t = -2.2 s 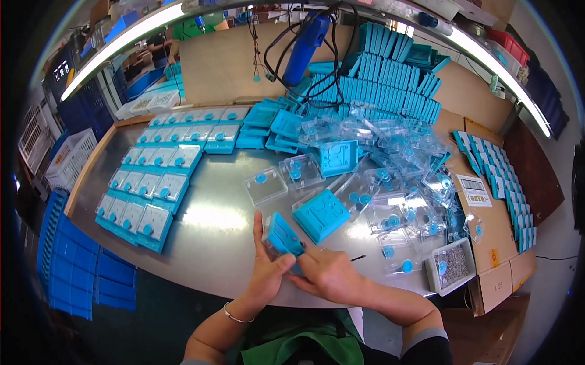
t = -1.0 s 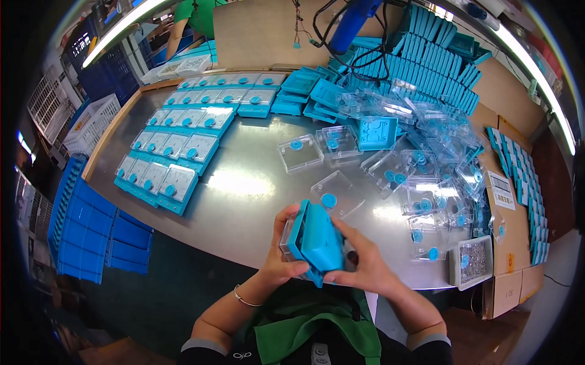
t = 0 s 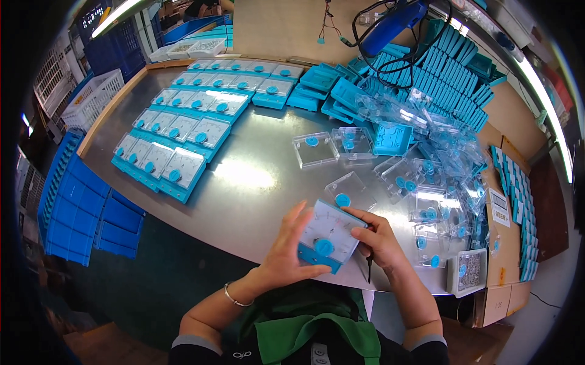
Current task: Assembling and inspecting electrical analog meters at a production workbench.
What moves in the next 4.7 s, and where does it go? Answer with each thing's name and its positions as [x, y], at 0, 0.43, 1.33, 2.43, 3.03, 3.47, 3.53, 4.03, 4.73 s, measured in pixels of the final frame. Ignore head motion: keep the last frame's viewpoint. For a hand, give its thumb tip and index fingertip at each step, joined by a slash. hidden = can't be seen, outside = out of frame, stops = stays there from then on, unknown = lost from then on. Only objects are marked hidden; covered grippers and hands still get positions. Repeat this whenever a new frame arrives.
blue analog meter with clear cover: [329, 236] [334, 240] [334, 239] [297, 219] [257, 115] stops
blue plastic back housing: [352, 219] [316, 237] [331, 262] hidden hidden hidden hidden hidden hidden
blue analog meter: hidden hidden hidden hidden hidden hidden hidden [506, 163] [336, 242]
red-handled screwdriver: [369, 255] hidden hidden hidden hidden hidden hidden hidden [384, 251]
left hand: [326, 265]/[312, 212] [324, 263]/[317, 219] [317, 241]/[308, 214] [292, 248]/[293, 213] [249, 144]/[255, 115] [339, 280]/[355, 261] [340, 281]/[357, 262] [350, 276]/[364, 255] [327, 249]/[336, 242]
right hand: [351, 237]/[345, 214] [346, 261]/[358, 216] [338, 235]/[335, 212] [309, 224]/[310, 192] [478, 240]/[479, 233] [486, 195]/[487, 195] [488, 199]/[490, 199] [510, 180]/[513, 175] [409, 212]/[401, 203]

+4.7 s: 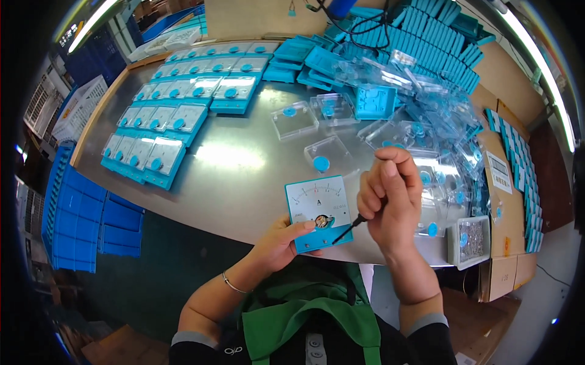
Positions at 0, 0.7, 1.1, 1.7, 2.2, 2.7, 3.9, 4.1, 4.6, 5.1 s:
blue analog meter: [319, 213] [334, 226] [317, 221] [271, 197] [283, 198] [317, 213] [317, 216] [316, 216] [324, 224] [333, 229]
clear cover with blue knob: [329, 158] [329, 158] [329, 158] [334, 188] [337, 189] [320, 199] [316, 209] [316, 208] [325, 215] [333, 220]
red-handled screwdriver: [364, 217] [385, 208] [360, 204] hidden hidden [353, 205] [357, 230] [365, 239] hidden hidden
left hand: [308, 221]/[320, 213] [330, 235]/[334, 229] [313, 239]/[315, 228] [269, 212]/[271, 200] [279, 211]/[280, 201] [279, 198]/[311, 204] [307, 231]/[314, 216] [303, 230]/[318, 220] [302, 232]/[324, 228] [311, 239]/[328, 233]
right hand: [388, 171]/[379, 161] [381, 198]/[380, 177] [381, 157]/[374, 139] [345, 211]/[345, 187] [344, 211]/[343, 181] [335, 224]/[327, 186] [339, 235]/[339, 221] [349, 224]/[339, 223] [326, 242]/[320, 239] [331, 252]/[325, 248]

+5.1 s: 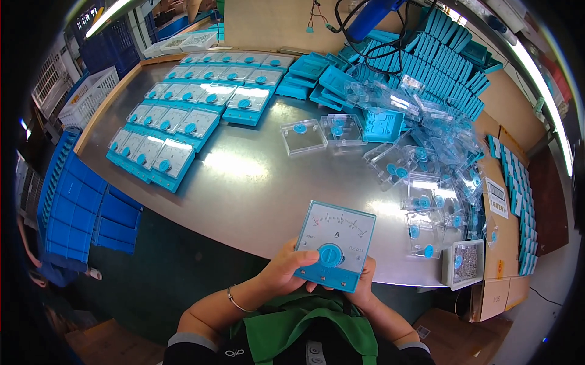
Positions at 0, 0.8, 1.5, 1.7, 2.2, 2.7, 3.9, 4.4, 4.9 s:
blue analog meter: [335, 245] [338, 247] [320, 229] [321, 206] [295, 189] [270, 190] [289, 230] [287, 221] [291, 222]
clear cover with blue knob: [336, 237] [339, 239] [320, 220] [320, 200] hidden hidden [268, 218] [271, 215] [283, 221]
blue plastic back housing: [337, 82] [337, 82] [337, 82] [337, 82] [342, 79] [332, 156] [339, 194] [324, 214] [314, 228]
red-handled screwdriver: hidden hidden hidden [360, 233] [367, 213] [372, 196] hidden hidden hidden
left hand: [316, 254]/[331, 249] [321, 259]/[336, 250] [306, 245]/[321, 235] [306, 223]/[301, 192] [277, 180]/[282, 156] [241, 176]/[266, 153] [281, 237]/[295, 191] [288, 243]/[283, 183] [307, 255]/[297, 193]
right hand: [331, 267]/[327, 263] [334, 271]/[338, 272] [346, 250]/[338, 251] [333, 234]/[334, 229] [335, 101]/[337, 90] [357, 159]/[355, 162] [338, 220]/[352, 184] [330, 257]/[343, 202] [314, 273]/[330, 217]

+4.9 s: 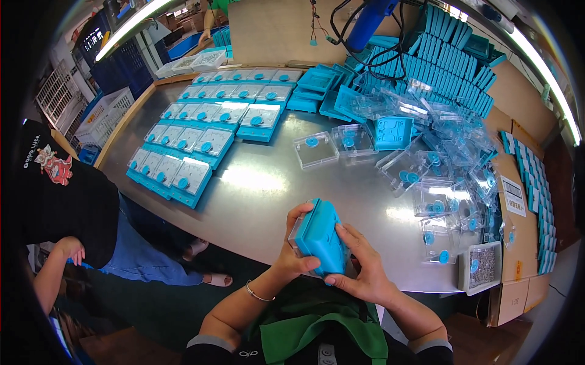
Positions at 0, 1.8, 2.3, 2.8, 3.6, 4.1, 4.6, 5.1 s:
blue analog meter: [303, 233] [243, 151] stops
clear cover with blue knob: [295, 233] [244, 146] stops
blue analog meter: hidden [515, 145] hidden hidden [334, 204] [314, 217] [330, 235] [337, 251]
red-handled screwdriver: hidden hidden hidden hidden [366, 236] [369, 220] [362, 234] [354, 218]
left hand: [318, 264]/[308, 205] [345, 275]/[364, 253] [362, 283]/[379, 262] [367, 254]/[376, 234] [292, 222]/[299, 207] [290, 224]/[298, 216] [321, 244]/[326, 232] [328, 260]/[332, 249]
right hand: [326, 281]/[340, 227] [517, 217]/[519, 216] unknown

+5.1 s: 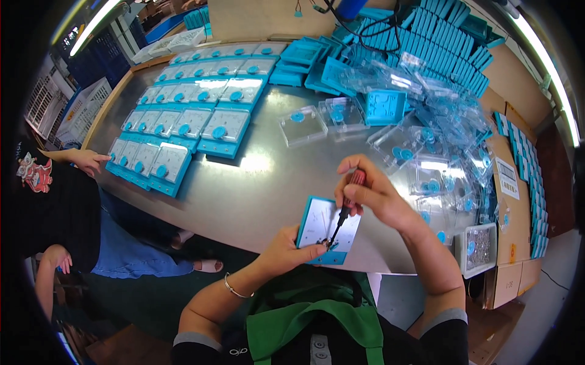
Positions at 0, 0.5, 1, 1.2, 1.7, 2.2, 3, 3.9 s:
blue analog meter: [327, 232] [282, 210] [278, 203] [269, 203] [278, 202] [281, 206] [291, 222] [286, 209]
clear cover with blue knob: [303, 126] [306, 130] [344, 194] [343, 203] [344, 194] [343, 196] [354, 179] [341, 186]
red-handled screwdriver: [348, 203] [359, 168] [389, 198] [393, 204] [403, 220] [396, 223] [382, 229] [366, 235]
left hand: [321, 248]/[324, 235] [269, 224]/[273, 208] [269, 219]/[274, 205] [269, 219]/[273, 207] [278, 214]/[281, 202] [279, 216]/[282, 202] [287, 245]/[288, 231] [254, 232]/[263, 216]
right hand: [347, 191]/[340, 174] [317, 155]/[313, 147] [363, 182]/[357, 178] [357, 205]/[364, 181] [350, 219]/[346, 193] [349, 220]/[346, 193] [381, 199]/[358, 175] [365, 224]/[354, 171]

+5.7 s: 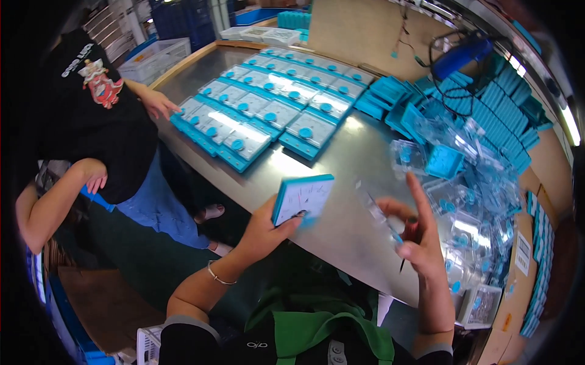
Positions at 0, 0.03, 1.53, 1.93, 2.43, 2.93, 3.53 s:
blue analog meter: [303, 201] [313, 207] [372, 242] [375, 255] [373, 252] [337, 221] [338, 234]
clear cover with blue knob: [378, 214] [379, 204] [376, 235] [377, 248] [376, 245] [319, 204] [318, 220]
blue plastic back housing: [443, 162] [443, 162] [443, 162] [443, 162] [443, 162] [443, 162] [396, 228]
red-handled screwdriver: [409, 237] [414, 236] [421, 250] hidden hidden hidden [429, 253]
left hand: [302, 225]/[302, 202] [310, 225]/[311, 204] [360, 251]/[367, 238] [362, 264]/[370, 249] [362, 263]/[369, 247] [337, 224]/[331, 181] [327, 238]/[340, 201]
right hand: [393, 255]/[393, 186] [390, 248]/[407, 179] [390, 254]/[419, 210] [384, 267]/[378, 258] [390, 271]/[380, 267] [403, 187]/[408, 183] [426, 223]/[427, 218]

